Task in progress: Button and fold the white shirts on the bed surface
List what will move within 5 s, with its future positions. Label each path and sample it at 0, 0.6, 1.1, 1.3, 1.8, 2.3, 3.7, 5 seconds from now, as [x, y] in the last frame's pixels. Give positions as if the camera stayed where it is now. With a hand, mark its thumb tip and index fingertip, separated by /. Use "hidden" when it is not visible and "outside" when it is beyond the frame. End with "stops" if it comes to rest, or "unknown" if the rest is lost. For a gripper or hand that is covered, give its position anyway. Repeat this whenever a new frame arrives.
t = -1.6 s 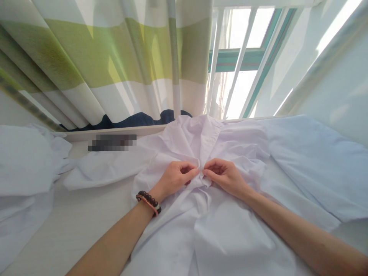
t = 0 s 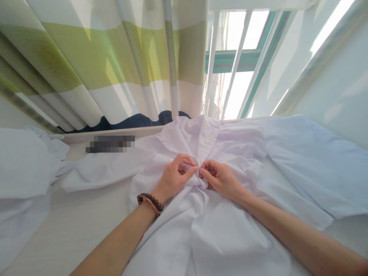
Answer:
white long-sleeved shirt: [200, 196] [200, 197] [200, 196] [200, 196] [200, 198] [200, 197] [202, 199] [208, 190]
left hand: [196, 168]/[196, 165] [195, 170]/[197, 172] [194, 170]/[194, 174] [195, 171]/[195, 176] [195, 175]/[196, 176] [194, 174]/[198, 176] [200, 191]/[194, 187] [210, 163]/[208, 162]
right hand: [199, 171]/[201, 175] [199, 171]/[200, 175] [198, 171]/[199, 176] [199, 171]/[200, 177] [200, 174]/[198, 177] [200, 174]/[198, 178] [204, 164]/[210, 173] [216, 162]/[213, 153]

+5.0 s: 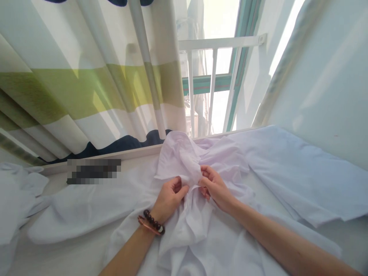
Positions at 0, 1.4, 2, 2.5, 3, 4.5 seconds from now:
left hand: [194, 184]/[193, 182] [195, 193]/[185, 192] [196, 196]/[190, 188] [192, 183]/[190, 179] [193, 185]/[193, 183] [191, 181]/[191, 186]

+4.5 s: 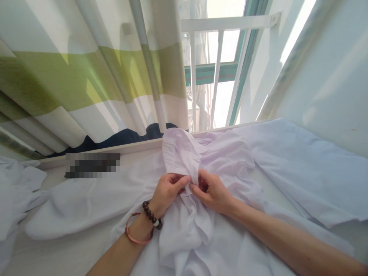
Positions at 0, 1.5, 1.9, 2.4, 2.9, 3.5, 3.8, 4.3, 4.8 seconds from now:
left hand: [193, 178]/[192, 183] [191, 180]/[190, 179] [191, 178]/[187, 179] [192, 178]/[190, 180] [192, 179]/[190, 181] [192, 180]/[191, 183] [191, 180]/[190, 184] [191, 181]/[190, 186] [189, 179]/[184, 180]
right hand: [191, 187]/[201, 188] [193, 181]/[192, 185] [193, 180]/[195, 186] [193, 176]/[194, 177] [194, 178]/[192, 178] [191, 181]/[196, 182] [192, 181]/[196, 183] [193, 180]/[196, 183] [192, 178]/[198, 180]

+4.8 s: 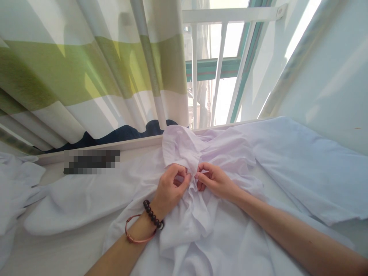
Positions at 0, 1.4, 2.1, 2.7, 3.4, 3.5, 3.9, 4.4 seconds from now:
left hand: [189, 176]/[184, 178] [188, 173]/[190, 180] [189, 175]/[189, 180] [190, 175]/[191, 180] [191, 178]/[190, 182] [191, 178]/[190, 183] stops
right hand: [193, 175]/[198, 177] [193, 178]/[192, 180] [193, 180]/[198, 185] [194, 181]/[198, 185] [194, 180]/[200, 185] [194, 181]/[200, 186] [192, 183]/[198, 189] [192, 180]/[202, 187]

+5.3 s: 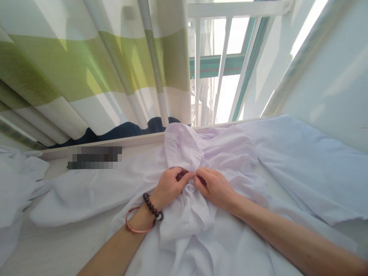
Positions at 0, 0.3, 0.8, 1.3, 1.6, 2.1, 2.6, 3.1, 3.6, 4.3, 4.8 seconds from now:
left hand: [194, 174]/[192, 178] [193, 175]/[194, 177] [190, 176]/[195, 174] [192, 174]/[194, 177] [191, 173]/[192, 176] [192, 178]/[190, 178] [183, 162]/[183, 171] [191, 181]/[190, 180] [180, 163]/[179, 163] [172, 154]/[184, 157] [179, 160]/[183, 156]
right hand: [195, 178]/[201, 186] [194, 179]/[197, 187] [190, 182]/[194, 191] [196, 175]/[197, 173] [194, 177]/[194, 178] [195, 177]/[199, 183] [196, 174]/[202, 183] [201, 160]/[203, 161] [210, 156]/[215, 157] [205, 157]/[206, 153] [208, 152]/[217, 144]

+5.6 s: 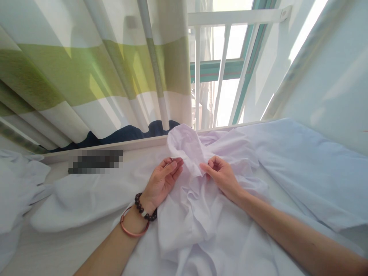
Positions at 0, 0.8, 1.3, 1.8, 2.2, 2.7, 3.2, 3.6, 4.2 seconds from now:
left hand: [177, 162]/[174, 162] [184, 173]/[183, 171] [191, 176]/[191, 171] [193, 173]/[192, 173] [191, 172]/[190, 171] [192, 173]/[192, 173] [193, 174]/[194, 173] [193, 174]/[193, 176] [181, 164]/[180, 165]
right hand: [200, 164]/[213, 169] [197, 172]/[198, 168] [199, 174]/[197, 171] [198, 175]/[199, 172] [198, 178]/[199, 177] [200, 176]/[192, 176] [200, 177]/[192, 177] [200, 179]/[193, 180] [206, 165]/[203, 159]

